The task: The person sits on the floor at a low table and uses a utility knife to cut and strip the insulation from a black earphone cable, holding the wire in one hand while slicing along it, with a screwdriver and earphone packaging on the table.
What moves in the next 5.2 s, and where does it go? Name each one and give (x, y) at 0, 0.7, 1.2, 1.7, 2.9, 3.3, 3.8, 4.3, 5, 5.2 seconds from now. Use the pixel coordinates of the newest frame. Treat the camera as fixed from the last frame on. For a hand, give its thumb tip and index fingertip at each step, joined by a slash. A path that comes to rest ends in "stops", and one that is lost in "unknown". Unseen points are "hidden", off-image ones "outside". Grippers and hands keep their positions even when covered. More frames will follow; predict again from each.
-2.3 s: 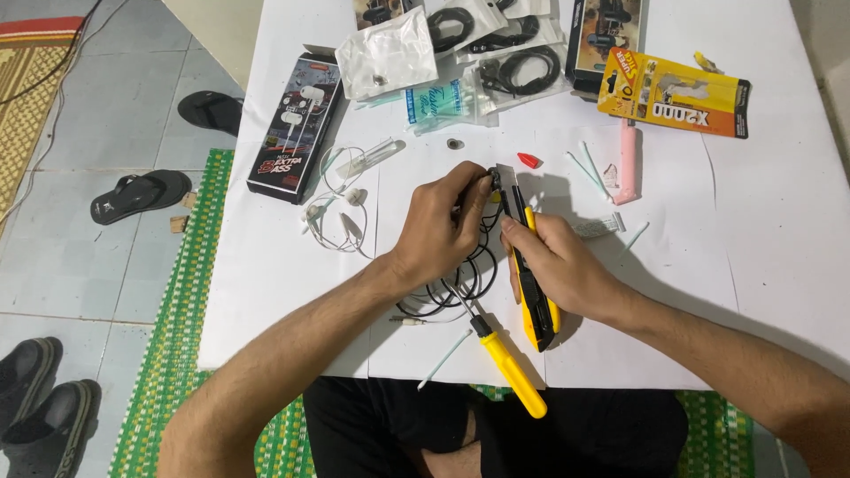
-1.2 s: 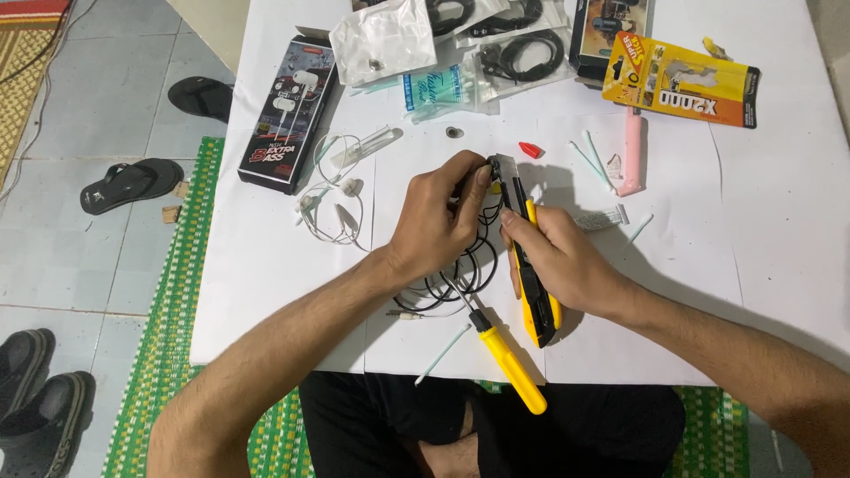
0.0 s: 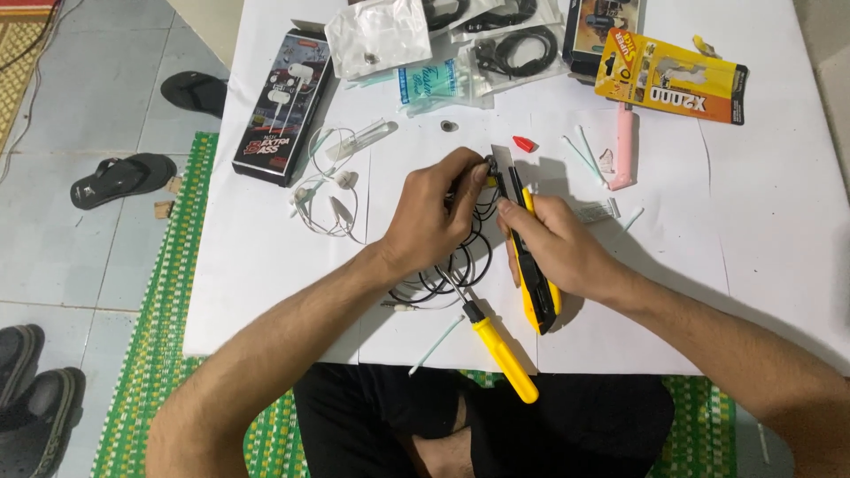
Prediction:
yellow and black utility knife: (529, 248) (528, 249) (531, 248) (544, 226) (546, 230) (549, 230) (548, 232) stops
left hand: (479, 166)/(486, 176) (472, 162)/(486, 169) (468, 165)/(491, 164) (484, 183)/(502, 171) (494, 204)/(498, 191) (476, 183)/(481, 177) (488, 210)/(492, 190) (481, 218)/(482, 212) (494, 215)/(496, 210) (492, 220)/(489, 219)
right hand: (507, 201)/(508, 247) (507, 203)/(508, 244) (508, 205)/(511, 242) (512, 200)/(513, 199) (508, 213)/(515, 228) (514, 211)/(520, 227) (509, 219)/(516, 235) (509, 220)/(516, 236) stops

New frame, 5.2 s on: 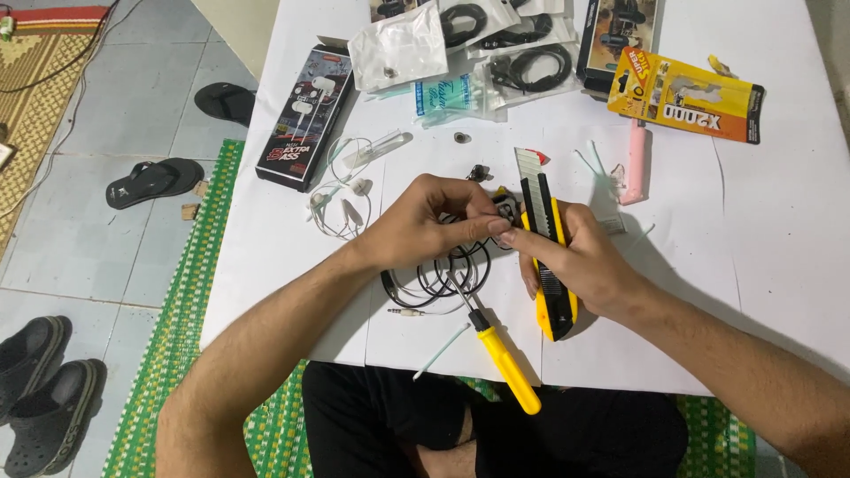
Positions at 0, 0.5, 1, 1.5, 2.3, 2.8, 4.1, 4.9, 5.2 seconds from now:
yellow and black utility knife: (546, 248) (545, 248) (546, 248) (545, 247) (562, 235) (548, 253) (537, 275) stops
black wired earphones: (460, 255) (463, 256) (460, 248) (462, 249) (455, 237) (464, 243) (473, 257) stops
left hand: (496, 230)/(493, 229) (493, 217)/(497, 239) (477, 191)/(488, 217) (484, 198)/(491, 220) (441, 149)/(457, 169) (471, 181)/(481, 207) (485, 200)/(495, 217) (487, 192)/(497, 210) (487, 196)/(497, 210)
right hand: (510, 237)/(517, 249) (511, 232)/(515, 242) (518, 221)/(513, 232) (508, 238)/(515, 233) (528, 217)/(533, 215) (517, 232)/(527, 273) (509, 243)/(525, 283) stops

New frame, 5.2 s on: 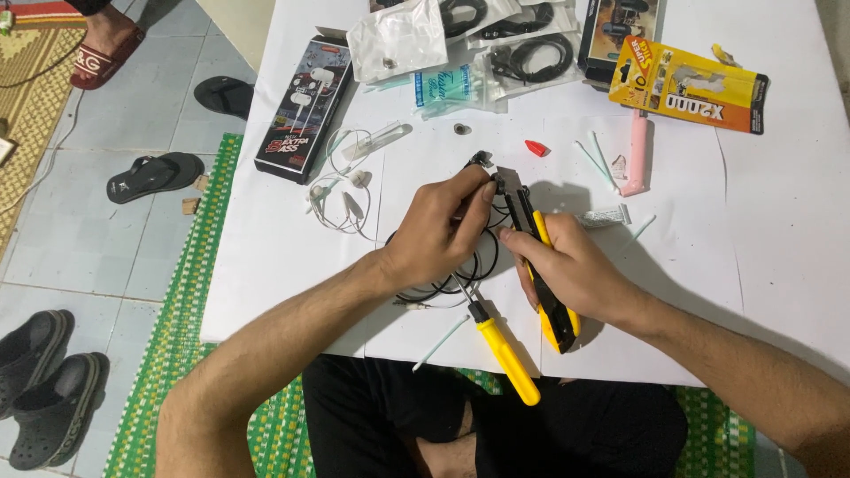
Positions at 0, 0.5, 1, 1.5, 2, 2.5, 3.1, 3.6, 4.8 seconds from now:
left hand: (486, 188)/(496, 202) (483, 178)/(495, 194) (488, 189)/(495, 203) (484, 173)/(496, 186) (486, 187)/(495, 200) (485, 179)/(498, 195) (476, 178)/(492, 208) (472, 177)/(490, 206) (484, 185)/(494, 210)
right hand: (508, 233)/(528, 279) (506, 232)/(533, 287) (506, 233)/(535, 289) (504, 228)/(533, 286) (503, 232)/(533, 292) (506, 230)/(536, 289) (506, 231)/(533, 273) (507, 235)/(541, 285) (506, 234)/(535, 296)

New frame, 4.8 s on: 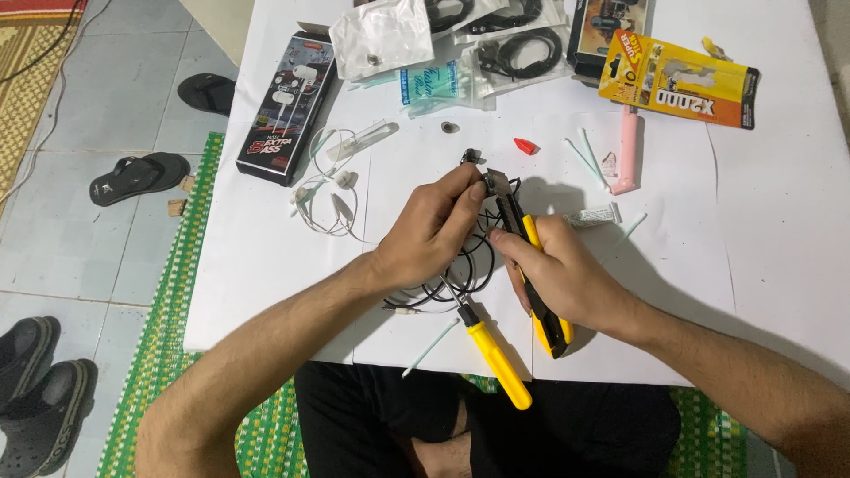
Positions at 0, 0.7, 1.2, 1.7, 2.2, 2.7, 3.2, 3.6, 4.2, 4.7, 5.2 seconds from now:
right hand: (498, 236)/(528, 300) (496, 234)/(529, 302) (496, 234)/(530, 304) (500, 236)/(533, 299) (499, 237)/(536, 303) (504, 235)/(533, 282) (500, 238)/(534, 295) stops

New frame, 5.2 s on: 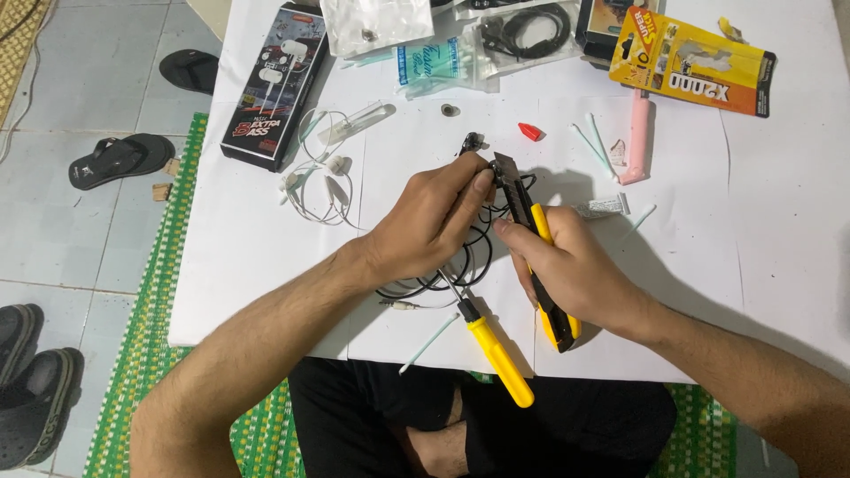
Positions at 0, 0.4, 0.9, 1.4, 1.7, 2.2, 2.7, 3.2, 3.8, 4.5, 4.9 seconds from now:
left hand: (479, 176)/(495, 194) (482, 174)/(498, 200) (481, 179)/(492, 197) (481, 195)/(488, 206) (484, 189)/(486, 192) (479, 179)/(479, 174) (480, 179)/(487, 181) (485, 177)/(492, 199) (477, 163)/(488, 185) (474, 163)/(486, 196) (471, 161)/(485, 196)

